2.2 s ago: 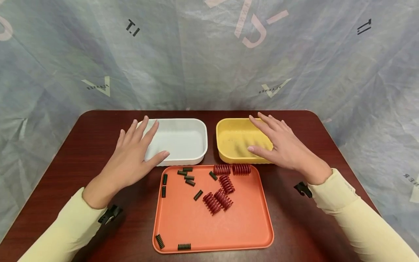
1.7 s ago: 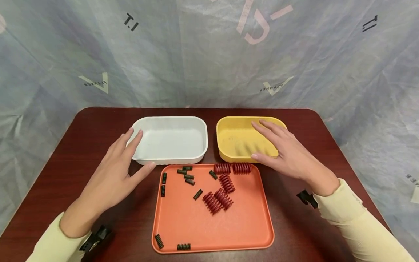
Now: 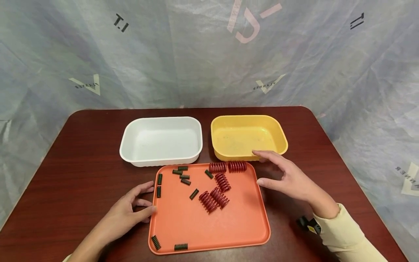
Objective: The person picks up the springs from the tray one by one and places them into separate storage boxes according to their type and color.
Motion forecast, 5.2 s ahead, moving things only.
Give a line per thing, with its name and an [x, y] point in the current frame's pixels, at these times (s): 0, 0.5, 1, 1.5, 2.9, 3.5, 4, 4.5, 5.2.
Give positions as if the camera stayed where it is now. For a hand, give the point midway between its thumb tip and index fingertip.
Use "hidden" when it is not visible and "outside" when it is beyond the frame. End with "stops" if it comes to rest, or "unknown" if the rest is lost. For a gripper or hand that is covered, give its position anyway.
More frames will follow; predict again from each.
large red spring: [237, 167] [237, 167] [237, 167] [237, 170] [237, 173] [241, 159] [247, 129] [243, 124] [239, 133]
right hand: [257, 168] [256, 171] [253, 174] [248, 174] [242, 174] [249, 158] [255, 128] [250, 122] [244, 130]

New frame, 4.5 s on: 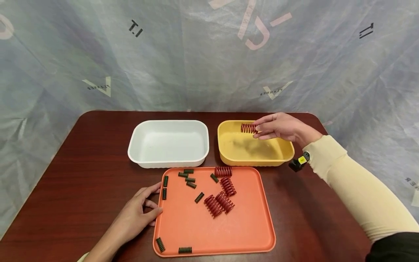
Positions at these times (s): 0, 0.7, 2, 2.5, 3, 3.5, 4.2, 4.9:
large red spring: [249, 129] [245, 137] [245, 133] stops
right hand: [256, 127] [251, 135] [251, 133] [251, 153] [242, 171] [234, 182] [227, 193] [231, 188]

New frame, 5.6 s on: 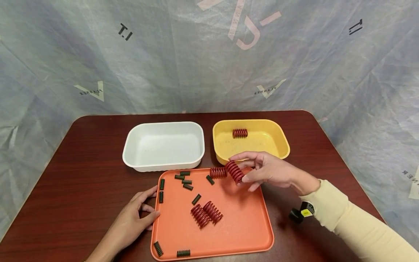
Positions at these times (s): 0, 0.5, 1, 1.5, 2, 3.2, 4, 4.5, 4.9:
large red spring: [235, 172] [242, 152] [241, 139] [239, 134] [236, 137] [234, 145] [219, 147] stops
right hand: [237, 171] [244, 151] [244, 138] [241, 131] [238, 136] [236, 143] [238, 137] [239, 140] [239, 152]

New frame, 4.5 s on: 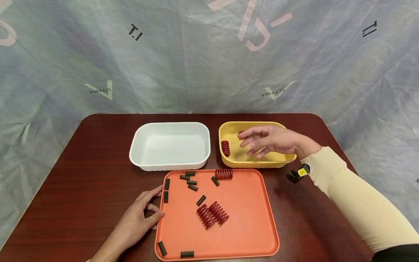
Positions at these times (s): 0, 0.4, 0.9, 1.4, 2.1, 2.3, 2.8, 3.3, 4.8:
large red spring: [224, 174] [224, 174] [224, 174] [224, 174] [224, 177] [223, 177] [224, 178] [226, 182] [243, 141]
right hand: [246, 142] [246, 154] [242, 166] [238, 180] [232, 179] [230, 179] [228, 180] [232, 181] [249, 139]

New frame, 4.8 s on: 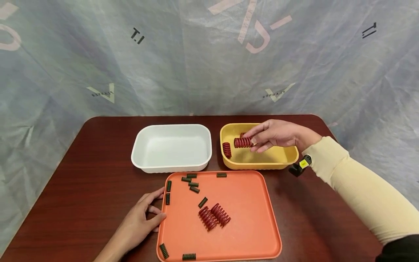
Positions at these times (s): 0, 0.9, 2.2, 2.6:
right hand: [250, 141] [248, 140] [253, 140] [259, 131]

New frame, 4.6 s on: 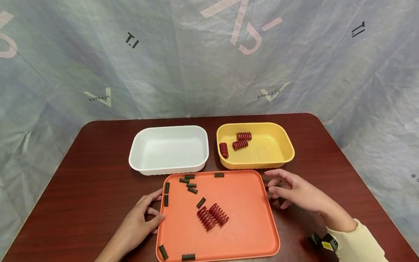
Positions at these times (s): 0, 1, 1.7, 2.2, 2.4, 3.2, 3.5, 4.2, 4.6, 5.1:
left hand: [165, 203] [165, 203] [165, 203] [165, 202] [166, 198] [167, 187] [167, 187] [170, 188] [168, 185] [169, 184]
right hand: [268, 182] [261, 187] stops

